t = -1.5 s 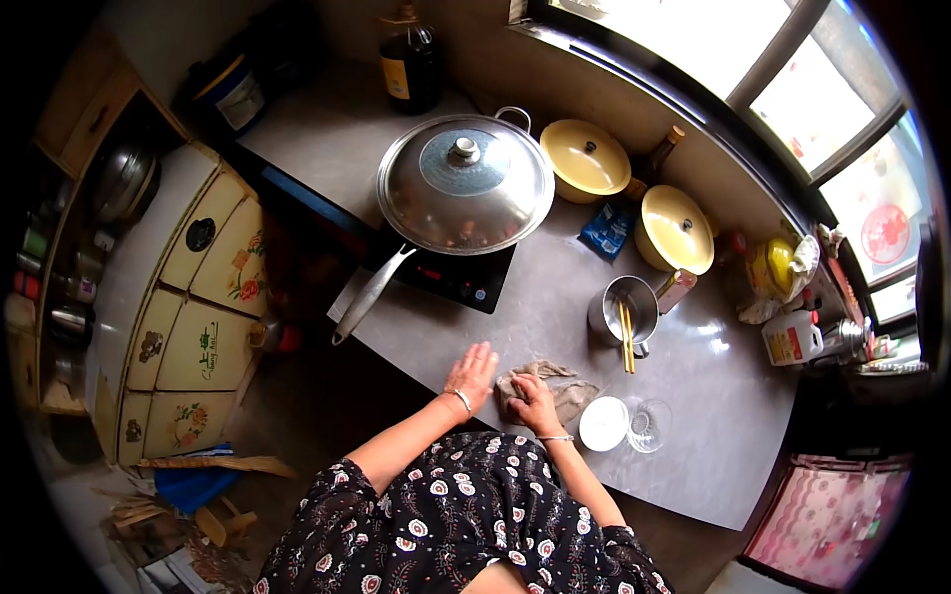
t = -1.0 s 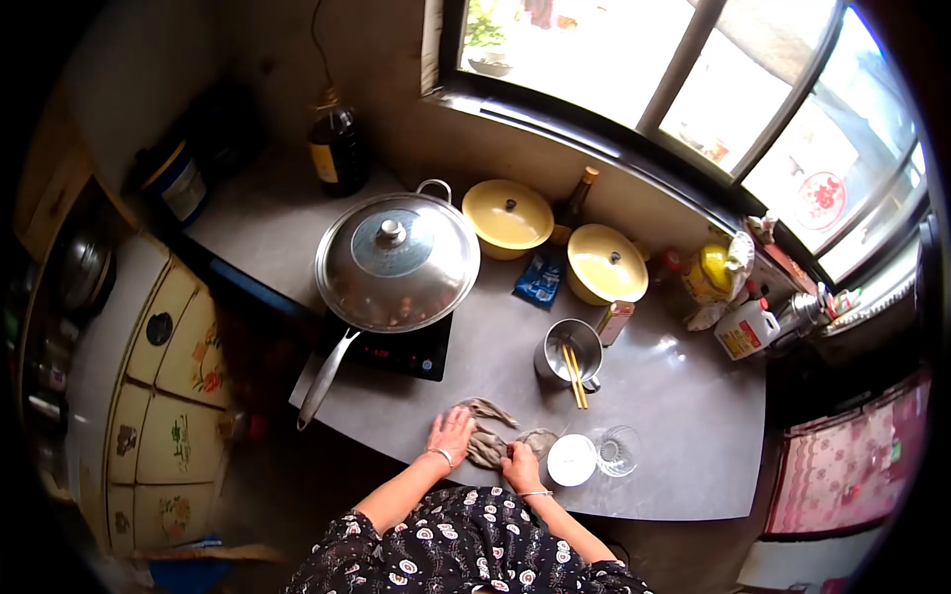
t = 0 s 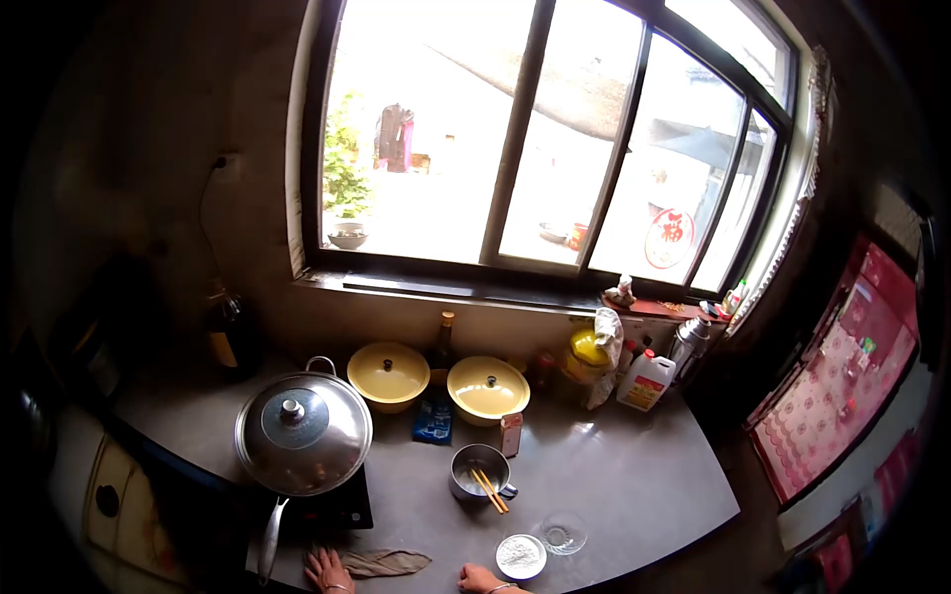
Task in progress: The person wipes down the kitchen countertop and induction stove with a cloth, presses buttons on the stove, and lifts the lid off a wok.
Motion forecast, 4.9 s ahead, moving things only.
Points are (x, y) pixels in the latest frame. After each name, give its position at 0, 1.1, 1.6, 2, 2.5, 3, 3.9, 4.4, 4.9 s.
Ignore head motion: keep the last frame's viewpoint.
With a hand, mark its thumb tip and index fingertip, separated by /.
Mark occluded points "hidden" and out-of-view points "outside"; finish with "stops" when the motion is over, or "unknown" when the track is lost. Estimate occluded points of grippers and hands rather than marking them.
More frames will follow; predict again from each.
left hand: (353, 572)/(337, 552) (447, 586)/(441, 571) (451, 588)/(445, 573) (454, 591)/(446, 576) outside/(448, 581) outside/(449, 588) outside/(452, 593) outside unknown
right hand: (459, 584)/(463, 577) (391, 583)/(404, 581) (399, 582)/(411, 579) (400, 587)/(414, 582) (401, 585)/(414, 578) (409, 585)/(415, 581) (402, 592)/(415, 587) (446, 535)/(439, 533) (453, 547)/(449, 548)

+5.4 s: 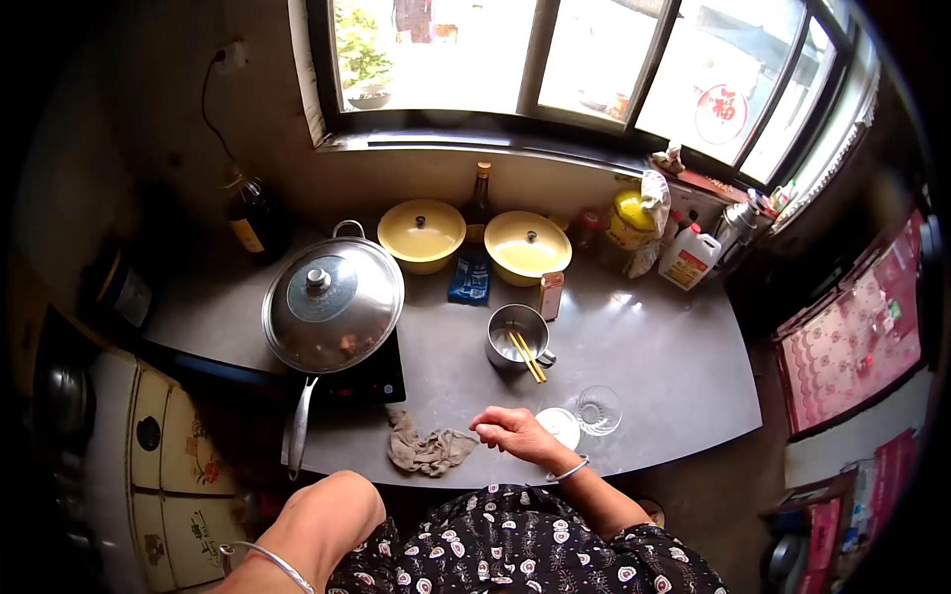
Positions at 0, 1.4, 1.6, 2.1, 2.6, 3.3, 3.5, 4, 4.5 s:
grey-brown cleaning cloth: (425, 448) (438, 442) (427, 443) (403, 427) (414, 431) (420, 431) (422, 431) (430, 427) (431, 427)
small white bowl of flour: (559, 428) (559, 428) (559, 428) (559, 428) (559, 428) (559, 428) (559, 428) (559, 428) (532, 427)
right hand: (478, 428)/(472, 427) (494, 438)/(490, 441) (489, 438)/(484, 440) (485, 446)/(483, 449) (467, 454)/(465, 457) (445, 479)/(446, 480) (458, 477)/(457, 478) (578, 450)/(575, 452) (546, 445)/(540, 445)

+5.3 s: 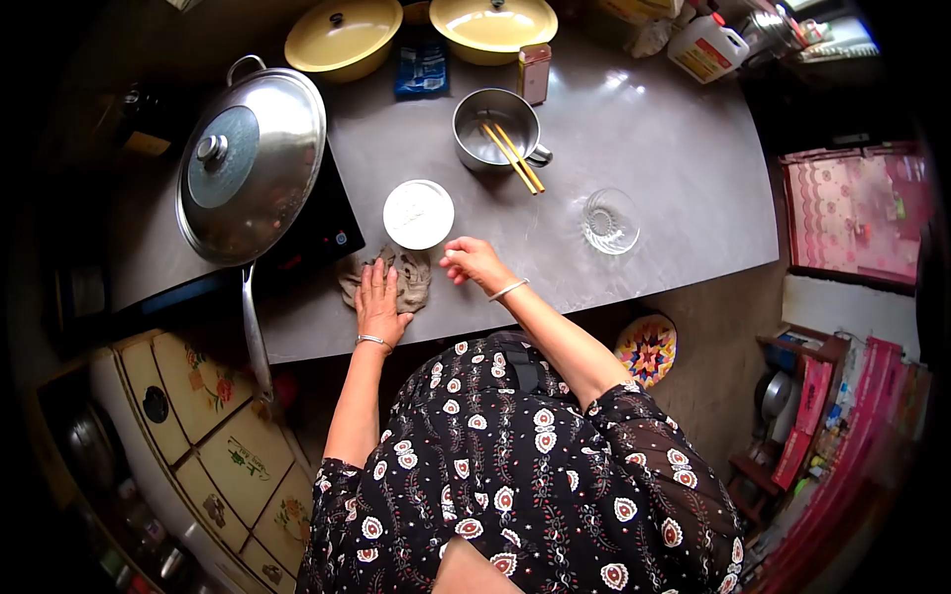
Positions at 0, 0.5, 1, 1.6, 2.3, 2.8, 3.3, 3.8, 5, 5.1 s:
grey-brown cleaning cloth: (396, 278) (393, 280) (429, 288) (442, 272) (456, 263) (456, 253) (459, 257) (461, 248) (457, 254) (451, 261)
right hand: (448, 253)/(443, 251) (472, 277)/(476, 284) (450, 310)/(440, 284) (478, 281)/(482, 271) (483, 281)/(497, 261) (487, 275)/(499, 264) (486, 278)/(496, 270) (491, 265)/(500, 255) (496, 265)/(497, 257) (485, 272)/(488, 265)

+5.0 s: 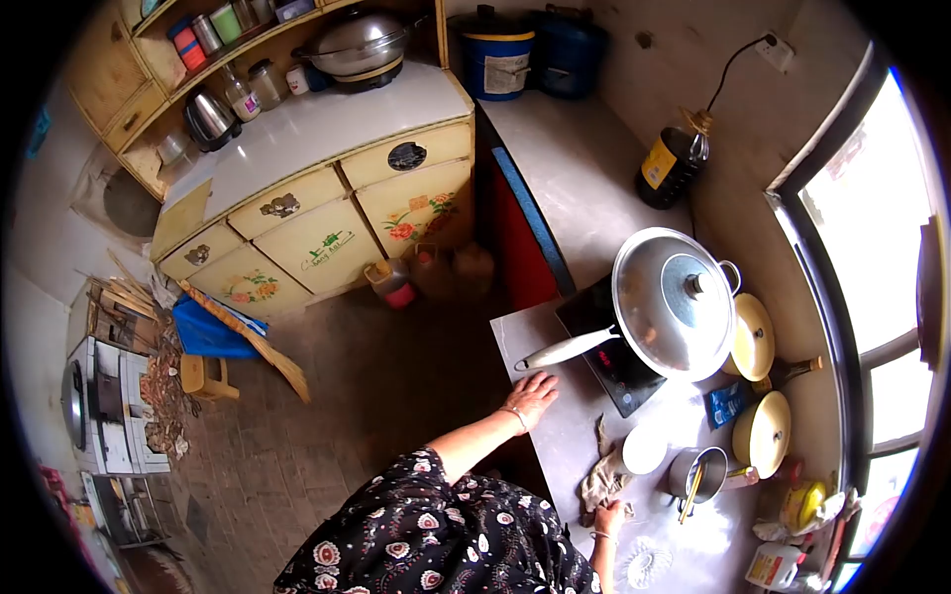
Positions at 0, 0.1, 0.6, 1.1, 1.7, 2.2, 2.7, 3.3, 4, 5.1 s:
grey-brown cleaning cloth: (603, 478) (602, 477) (559, 466) (445, 385) (325, 300) (239, 168) (318, 123) (329, 108) (239, 158) (244, 137)
left hand: (538, 408)/(556, 392) (531, 421)/(549, 403) (541, 449)/(541, 435) (424, 369)/(427, 366) (332, 289)/(339, 291) (247, 146)/(253, 154) (330, 124)/(332, 124) (323, 111)/(326, 112) (247, 160)/(239, 156) (261, 138)/(253, 133)
right hand: (602, 509)/(608, 507) (600, 504)/(607, 505) (572, 480)/(583, 469) (434, 389)/(444, 372) (320, 339)/(314, 310) (353, 247)/(348, 233) (371, 219)/(374, 214) (346, 205)/(346, 202) (325, 200)/(324, 198) (318, 199)/(318, 198)

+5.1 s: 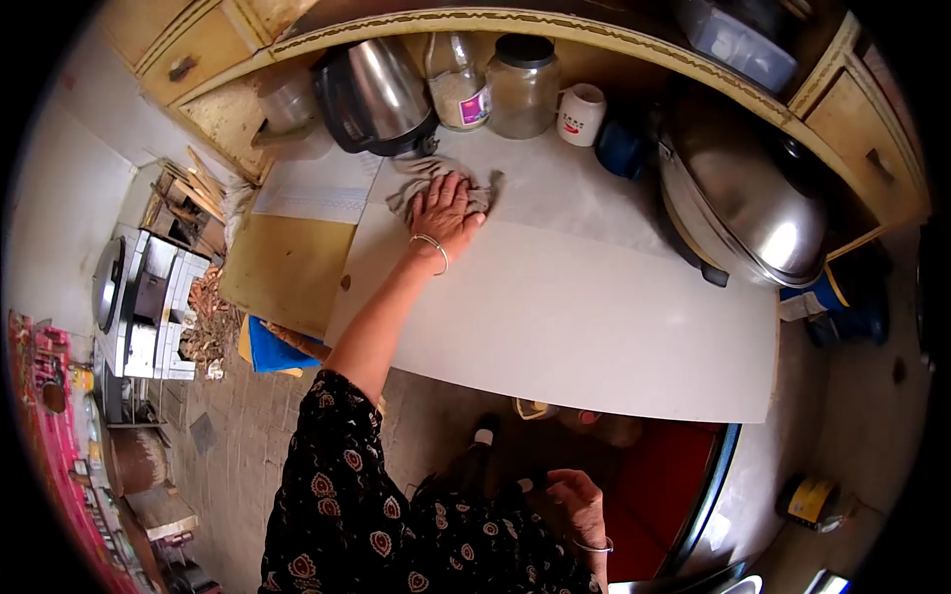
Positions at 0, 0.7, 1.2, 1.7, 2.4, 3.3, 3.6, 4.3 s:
grey-brown cleaning cloth: (443, 184) (569, 175) (638, 286) (671, 352) (748, 301) (754, 300) (764, 272) (749, 397)
left hand: (478, 216)/(462, 183) (612, 206)/(592, 168) (652, 333)/(659, 292) (669, 396)/(683, 358) (755, 332)/(760, 297) (755, 334)/(760, 299) (769, 295)/(770, 262) (723, 412)/(743, 400)
right hand: (555, 490)/(554, 476) (556, 500)/(557, 487) (568, 520)/(571, 508) (614, 553)/(615, 542) (656, 539)/(656, 530) (649, 533)/(650, 523) stops

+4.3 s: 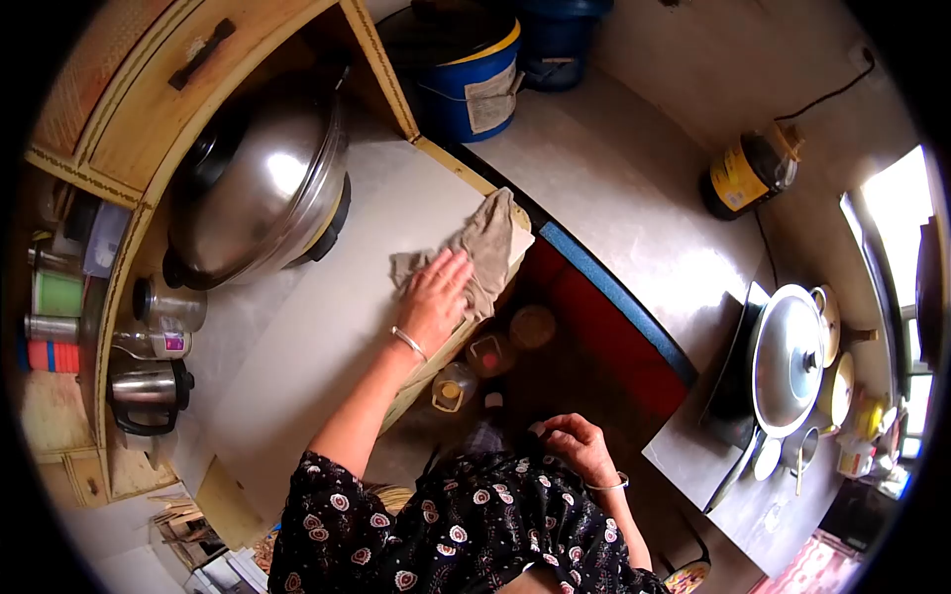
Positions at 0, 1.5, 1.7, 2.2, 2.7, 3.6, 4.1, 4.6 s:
grey-brown cleaning cloth: (473, 255) (663, 259) (653, 264) (719, 297) (740, 264) (763, 285) (771, 295) (760, 251)
left hand: (462, 298)/(470, 264) (665, 253)/(657, 239) (653, 295)/(655, 266) (708, 335)/(717, 324) (733, 291)/(744, 285) (755, 287)/(764, 282) (760, 298)/(770, 295) (751, 257)/(756, 240)
right hand: (553, 436)/(549, 425) (642, 468)/(640, 459) (646, 464)/(645, 455) (635, 444)/(633, 438) (635, 434)/(633, 429) (606, 443)/(604, 438) (598, 430)/(599, 425) (601, 434)/(600, 428)

